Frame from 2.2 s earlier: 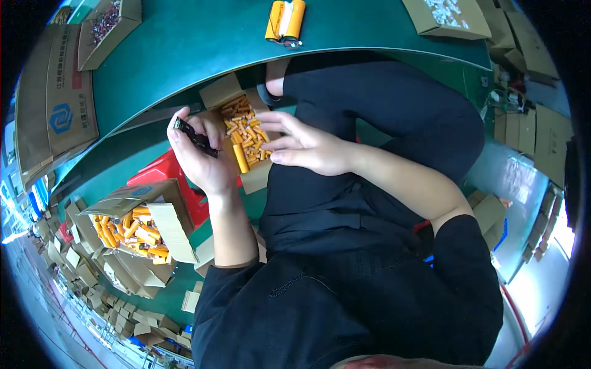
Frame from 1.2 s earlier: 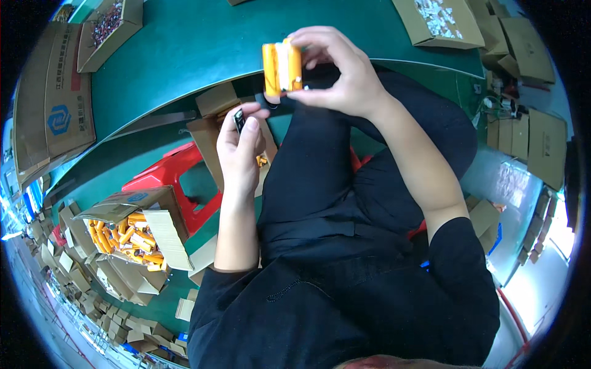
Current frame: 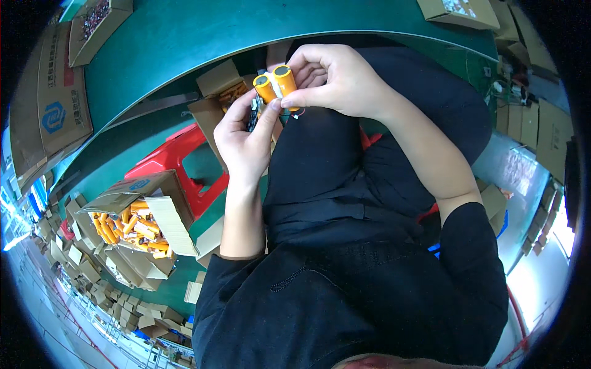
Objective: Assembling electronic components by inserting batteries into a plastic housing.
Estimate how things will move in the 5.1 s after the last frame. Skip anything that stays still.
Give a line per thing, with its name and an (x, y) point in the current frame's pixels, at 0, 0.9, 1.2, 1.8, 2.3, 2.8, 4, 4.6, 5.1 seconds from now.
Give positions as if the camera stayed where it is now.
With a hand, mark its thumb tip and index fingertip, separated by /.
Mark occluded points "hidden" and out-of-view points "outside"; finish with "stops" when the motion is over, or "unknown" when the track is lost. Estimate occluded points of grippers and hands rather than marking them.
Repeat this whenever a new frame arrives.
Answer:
black circuit board: (254, 113) (241, 117) (248, 110) (258, 102) (256, 105) (251, 112) (260, 112) (258, 112) (263, 101)
orange battery with wire lead: (265, 91) (254, 93) (259, 86) (274, 74) (281, 94) (279, 97) (287, 119) (287, 114) (288, 105)
orange battery with wire lead: (286, 85) (276, 87) (280, 79) (296, 73) (301, 89) (300, 88) (307, 108) (302, 104) (303, 95)
strip of white adhesive: (275, 87) hidden hidden hidden (294, 99) (293, 100) (297, 115) hidden hidden
left hand: (274, 106)/(263, 92) (266, 105)/(251, 93) (268, 98)/(254, 88) (282, 89)/(265, 80) (282, 100)/(279, 88) (283, 105)/(275, 93) (291, 117)/(286, 112) (295, 117)/(283, 112) (301, 112)/(290, 110)
right hand: (292, 104)/(289, 80) (284, 95)/(274, 76) (284, 89)/(276, 70) (289, 74)/(291, 55) (293, 85)/(294, 72) (290, 85)/(292, 73) (296, 100)/(292, 95) (291, 100)/(297, 91) (289, 93)/(295, 90)

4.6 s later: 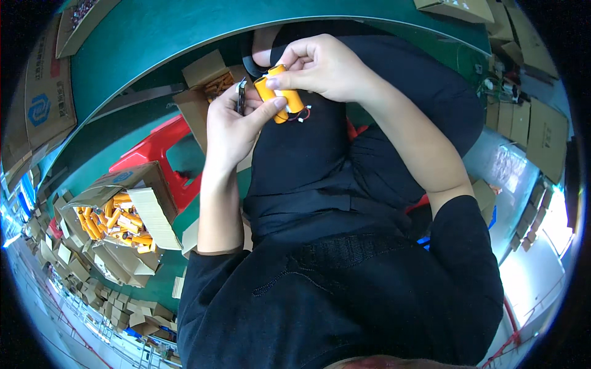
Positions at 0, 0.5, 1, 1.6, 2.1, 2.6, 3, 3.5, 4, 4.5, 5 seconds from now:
black circuit board: (241, 97) (246, 86) (250, 92) (245, 101) (229, 90) (228, 96) (249, 135) (297, 201) (260, 156) (216, 113) (252, 110)
orange battery with wire lead: (271, 100) (273, 90) (280, 94) (281, 123) (262, 94) (254, 89) (281, 130) (323, 210) (296, 154) (252, 99) (287, 101)
orange battery with wire lead: (287, 89) (288, 80) (296, 83) (302, 107) (277, 74) (268, 70) (307, 117) (360, 202) (398, 126) (364, 70) (348, 82)
strip of white adhesive: hidden hidden hidden (289, 112) (268, 80) (259, 77) (296, 126) (339, 215) (290, 153) (255, 94) (291, 98)
left hand: (279, 103)/(267, 98) (286, 97)/(275, 95) (293, 98)/(281, 92) (281, 121)/(281, 99) (263, 95)/(261, 85) (260, 92)/(253, 85) (296, 149)/(279, 124) (316, 235)/(313, 211) (297, 184)/(304, 150) (262, 122)/(249, 98) (294, 116)/(282, 97)
right hand: (276, 85)/(282, 76) (273, 77)/(280, 75) (278, 80)/(284, 77) (284, 84)/(279, 92) (272, 69)/(270, 70) (280, 107)/(274, 91) (318, 153)/(310, 142) (377, 224)/(371, 215) (393, 167)/(371, 125) (353, 89)/(343, 61) (322, 113)/(323, 89)

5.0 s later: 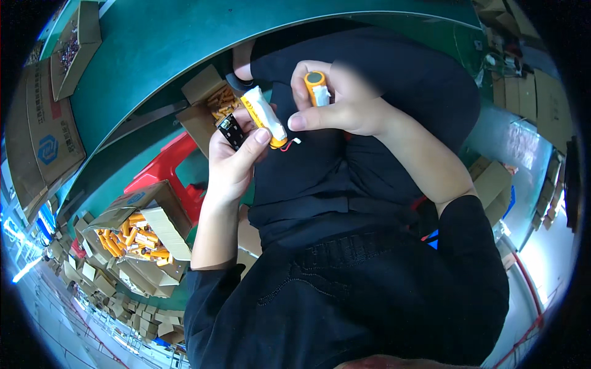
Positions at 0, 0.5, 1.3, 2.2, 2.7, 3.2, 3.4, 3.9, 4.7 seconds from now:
black circuit board: (232, 132) (250, 133) (255, 135) (229, 129) (221, 132) (215, 136) (220, 141) (223, 139) (239, 123)
orange battery with wire lead: (264, 117) (279, 117) (285, 135) (285, 112) (285, 117) (288, 111) (288, 111) (289, 114) (295, 100)
orange battery with wire lead: (318, 89) (323, 87) (325, 101) (321, 97) (323, 100) (328, 93) (327, 95) (325, 97) (330, 87)
strip of white adhesive: (267, 113) (289, 113) (287, 135) (269, 114) (268, 120) (271, 114) (270, 113) (281, 124) (299, 118)
left hand: (271, 132)/(260, 113) (288, 136)/(273, 120) (278, 143)/(280, 122) (275, 127)/(261, 106) (270, 130)/(262, 112) (264, 121)/(253, 104) (273, 124)/(260, 108) (274, 125)/(263, 111) (276, 106)/(268, 94)
right hand: (295, 125)/(294, 100) (293, 116)/(290, 94) (298, 135)/(277, 116) (290, 129)/(280, 103) (292, 136)/(281, 109) (291, 131)/(283, 105) (291, 130)/(284, 106) (291, 130)/(284, 106) (290, 113)/(290, 87)

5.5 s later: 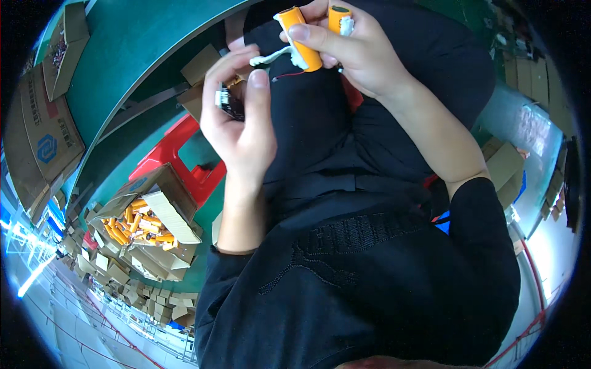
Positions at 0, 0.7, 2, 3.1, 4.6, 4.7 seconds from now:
black circuit board: (229, 101) (240, 84) (255, 86) (198, 89) hidden hidden
orange battery with wire lead: (300, 39) (293, 49) (299, 44) (335, 28) (272, 50) (272, 49)
orange battery with wire lead: (340, 22) (337, 36) (342, 29) (371, 15) (291, 50) (291, 49)
strip of white adhesive: (276, 56) (272, 76) (290, 66) (243, 63) hidden hidden
left hand: (266, 79)/(252, 60) (291, 75)/(278, 63) (300, 81)/(284, 65) (237, 65)/(236, 46) unknown
right hand: (291, 34)/(290, 20) (287, 53)/(289, 32) (292, 39)/(295, 21) (348, 4)/(311, 3) (275, 61)/(278, 45) (274, 61)/(278, 45)

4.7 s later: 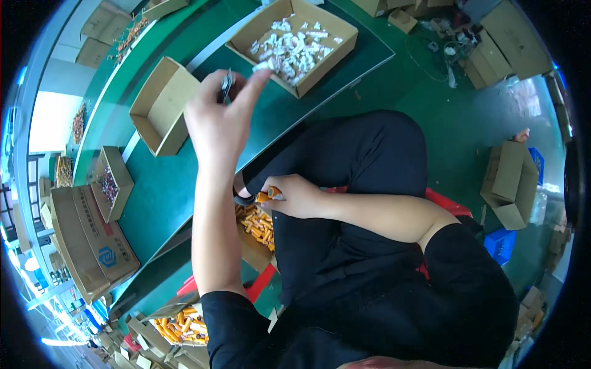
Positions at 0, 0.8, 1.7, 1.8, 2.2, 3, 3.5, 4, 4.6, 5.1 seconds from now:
black circuit board: (226, 88) (261, 39) (196, 155) (218, 201) (241, 210) (224, 231) (236, 223) (230, 227) (244, 242) (247, 241)
orange battery with wire lead: (263, 196) (261, 195) (274, 170) (274, 168) (253, 182) (257, 220) (267, 235) (249, 227) hidden hidden
orange battery with wire lead: (275, 193) (271, 190) (297, 161) (299, 158) (276, 184) (224, 132) stops
strip of white adhesive: (263, 67) (274, 38) hidden hidden hidden hidden hidden hidden hidden hidden
left hand: (262, 83)/(249, 85) (278, 42)/(281, 35) (225, 136)/(213, 140) (257, 191)/(222, 170) (260, 195)/(250, 188) (246, 219)/(238, 217) (258, 219)/(251, 217) (243, 228)/(247, 216) (274, 275)/(244, 205) unknown
right hand: (267, 205)/(267, 192) (267, 201)/(269, 191) (279, 156)/(264, 159) (282, 152)/(266, 155) (267, 166)/(249, 167) (249, 220)/(231, 215) (253, 227)/(244, 223) (249, 227)/(247, 223) (258, 237)/(255, 233) (257, 234)/(253, 232)

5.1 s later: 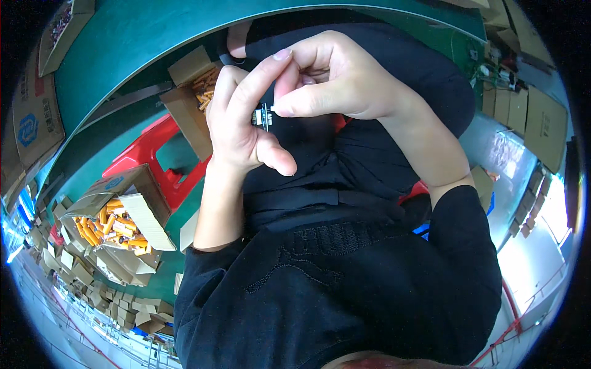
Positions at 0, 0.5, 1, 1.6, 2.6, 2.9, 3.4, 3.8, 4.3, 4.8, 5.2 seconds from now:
black circuit board: (256, 116) (262, 116) (264, 110) (247, 109) (235, 89) (206, 84) (150, 112) (169, 116) (246, 99) (247, 94) (223, 106)
orange battery with wire lead: hidden hidden (307, 109) (290, 118) hidden hidden (211, 122) hidden hidden hidden hidden
orange battery with wire lead: outside outside outside outside outside outside outside outside outside (238, 50) (255, 66)
right hand: (284, 108)/(277, 103) (281, 110)/(271, 104) (281, 104)/(268, 98) (268, 103)/(259, 106) (266, 94)/(262, 97) (263, 98)/(256, 98) (245, 77)/(238, 68) outside outside outside/(240, 45) (275, 57)/(249, 55)

